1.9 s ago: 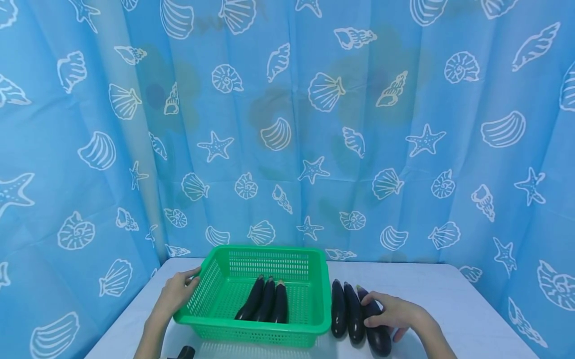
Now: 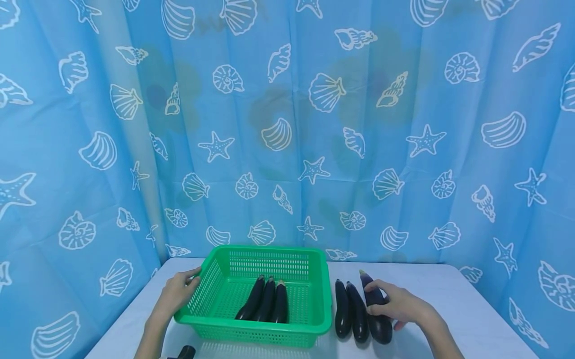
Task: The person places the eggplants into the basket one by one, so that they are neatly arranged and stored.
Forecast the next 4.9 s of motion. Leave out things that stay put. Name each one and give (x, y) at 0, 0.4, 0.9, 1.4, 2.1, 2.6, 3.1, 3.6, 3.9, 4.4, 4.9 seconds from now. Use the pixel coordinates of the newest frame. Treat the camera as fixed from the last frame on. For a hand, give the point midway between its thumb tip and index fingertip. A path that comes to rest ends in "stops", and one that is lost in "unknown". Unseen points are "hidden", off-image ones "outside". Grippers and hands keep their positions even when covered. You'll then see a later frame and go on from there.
large purple eggplant: (376, 310) (375, 302) (373, 296) (372, 292) (366, 290) (360, 290) (351, 290) (341, 290) (335, 290) (325, 286) (317, 283)
right hand: (367, 294) (366, 287) (366, 281) (365, 277) (359, 275) (354, 275) (346, 276) (335, 277) (329, 275) (320, 271) (312, 268)

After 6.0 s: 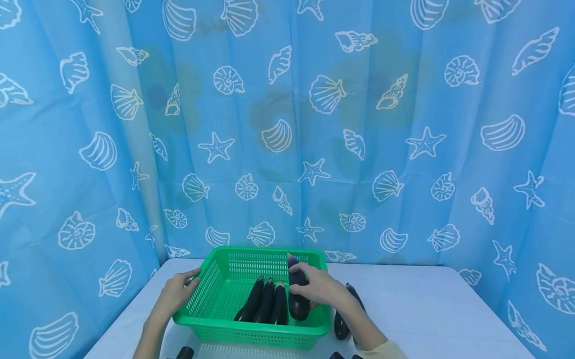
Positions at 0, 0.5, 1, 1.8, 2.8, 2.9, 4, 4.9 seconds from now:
large purple eggplant: (298, 289) (291, 298) (290, 302) (293, 304) (295, 305) (295, 305) (302, 305) (302, 305)
right hand: (293, 275) (288, 284) (285, 289) (286, 289) (287, 293) (287, 293) (288, 292) (298, 284)

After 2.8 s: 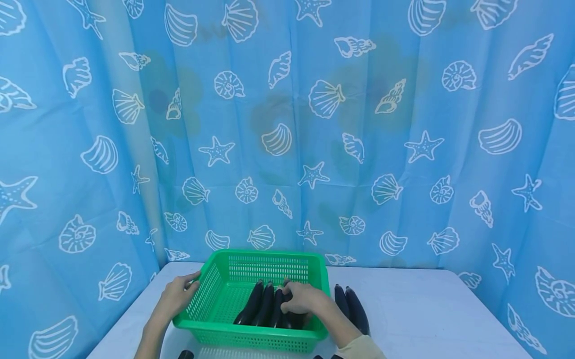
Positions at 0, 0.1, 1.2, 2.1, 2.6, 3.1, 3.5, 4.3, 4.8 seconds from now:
right hand: (287, 296) (287, 296) (287, 294) (298, 287) (311, 285) (324, 288) (331, 292) (336, 296) (342, 295)

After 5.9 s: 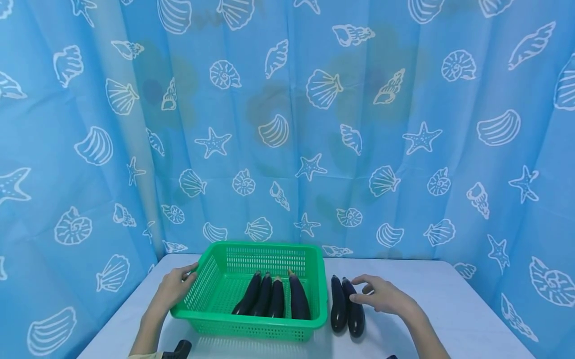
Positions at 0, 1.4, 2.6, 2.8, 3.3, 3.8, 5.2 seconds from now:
right hand: (352, 285) (350, 298) (350, 298) (350, 298) (351, 297) (352, 295) (351, 287)

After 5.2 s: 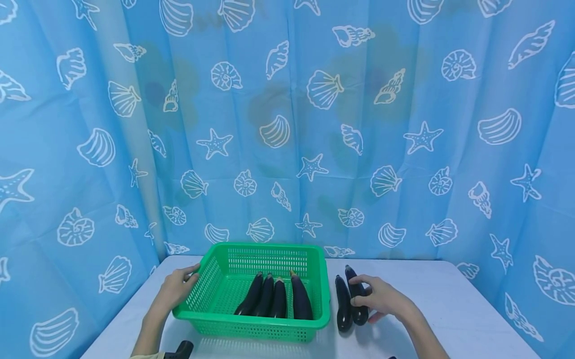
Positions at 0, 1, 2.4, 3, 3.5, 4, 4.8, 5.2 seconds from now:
slender dark eggplant: (357, 295) (355, 291) (344, 284) (334, 282) (326, 280) (318, 278) (303, 279) (295, 284)
right hand: (353, 287) (350, 283) (339, 277) (329, 274) (322, 270) (314, 269) (298, 271) (290, 277)

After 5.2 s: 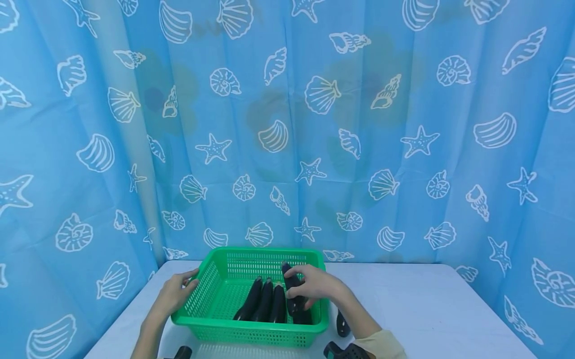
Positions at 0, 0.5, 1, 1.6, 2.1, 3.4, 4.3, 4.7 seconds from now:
slender dark eggplant: (294, 288) (287, 297) (285, 300) stops
right hand: (289, 281) (285, 289) (283, 292) (282, 291) (282, 291) (289, 286) (296, 283) (306, 278)

